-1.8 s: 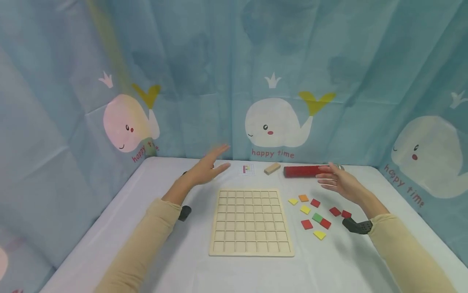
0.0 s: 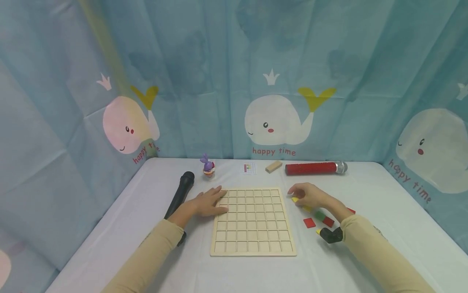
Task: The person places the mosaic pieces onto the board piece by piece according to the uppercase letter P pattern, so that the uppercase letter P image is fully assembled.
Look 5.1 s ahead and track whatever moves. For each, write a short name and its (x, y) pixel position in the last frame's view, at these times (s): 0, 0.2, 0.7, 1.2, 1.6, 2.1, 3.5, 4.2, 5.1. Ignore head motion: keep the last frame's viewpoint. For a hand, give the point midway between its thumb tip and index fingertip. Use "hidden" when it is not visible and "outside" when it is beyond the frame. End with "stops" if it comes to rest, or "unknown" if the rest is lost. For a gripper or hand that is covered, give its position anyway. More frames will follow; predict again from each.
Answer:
yellow rounded mosaic tile: (295, 199) (297, 199) (296, 188) (292, 188) (283, 191) (274, 192) (261, 197) stops
right hand: (288, 200) (289, 200) (289, 189) (286, 188) (279, 191) (269, 193) (257, 199) (254, 197) (282, 180)

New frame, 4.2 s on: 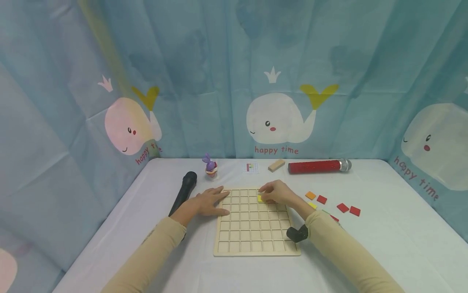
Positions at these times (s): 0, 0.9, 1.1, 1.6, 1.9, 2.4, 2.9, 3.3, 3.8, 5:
orange square mosaic tile: (311, 195) (311, 195) (311, 195) (311, 195) (311, 195) (311, 195) (309, 194) (312, 193) (307, 181) (266, 193)
right hand: (256, 196) (284, 179) (292, 174) (302, 182) (304, 187) (303, 193) (303, 194) (304, 193) (302, 183) (264, 193)

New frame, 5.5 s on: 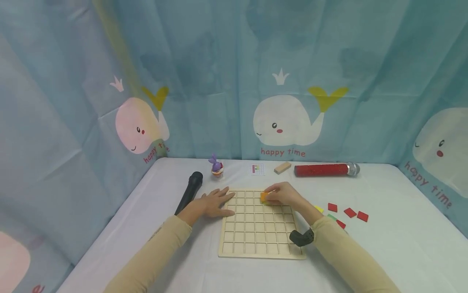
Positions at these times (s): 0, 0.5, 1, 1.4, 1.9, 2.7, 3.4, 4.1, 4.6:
right hand: (262, 197) (256, 200) (255, 201) (254, 200) (255, 196) (276, 188) (301, 196) (310, 211) (311, 209)

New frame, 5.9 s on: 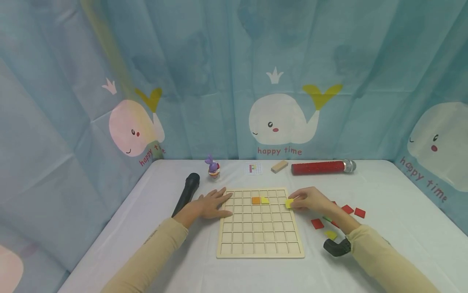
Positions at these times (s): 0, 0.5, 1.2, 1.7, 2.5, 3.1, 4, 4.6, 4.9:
yellow square mosaic tile: (289, 203) (277, 205) (267, 206) stops
right hand: (286, 204) (273, 206) (264, 207) (263, 207) (273, 197) (297, 202) (319, 231) (321, 236) (320, 236)

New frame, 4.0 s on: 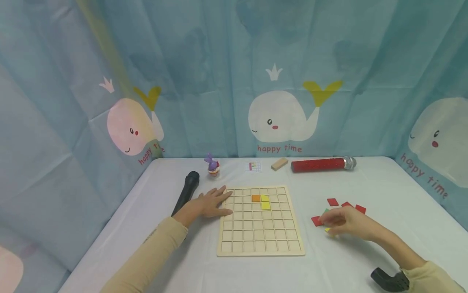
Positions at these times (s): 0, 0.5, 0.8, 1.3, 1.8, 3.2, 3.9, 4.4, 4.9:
yellow rounded mosaic tile: (328, 230) (328, 230) (330, 232) (333, 230) (326, 222) (285, 216) (273, 214) (269, 213) (268, 213)
right hand: (320, 229) (321, 234) (321, 234) (323, 232) (320, 224) (281, 215) (269, 212) (266, 212) (265, 212)

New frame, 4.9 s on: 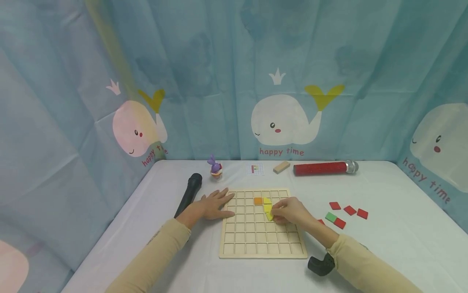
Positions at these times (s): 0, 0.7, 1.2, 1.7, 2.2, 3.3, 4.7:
green square mosaic tile: (331, 217) (331, 217) (331, 217) (331, 217) (331, 217) (333, 215) (314, 211)
right hand: (267, 214) (266, 213) (280, 202) (305, 200) (318, 208) (324, 215) (311, 210)

